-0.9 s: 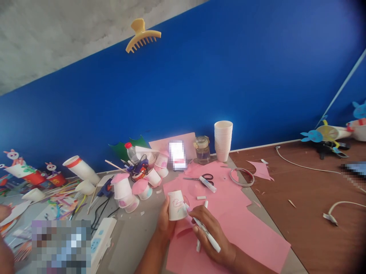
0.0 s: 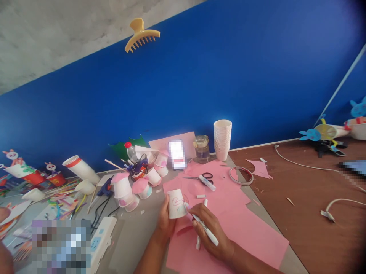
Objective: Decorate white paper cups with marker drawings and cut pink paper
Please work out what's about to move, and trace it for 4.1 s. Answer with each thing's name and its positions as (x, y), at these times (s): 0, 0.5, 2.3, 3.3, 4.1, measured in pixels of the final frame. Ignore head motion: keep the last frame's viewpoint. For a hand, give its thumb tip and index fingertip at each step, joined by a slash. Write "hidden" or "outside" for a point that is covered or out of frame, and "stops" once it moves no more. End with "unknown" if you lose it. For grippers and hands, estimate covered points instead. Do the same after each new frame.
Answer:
white marker with pink tip: (205, 228) (207, 231) (206, 240) (215, 200) (206, 203)
right hand: (196, 222)/(187, 214) (196, 225)/(187, 217) (195, 230)/(187, 218) (209, 197)/(206, 186) (211, 209)/(197, 194)

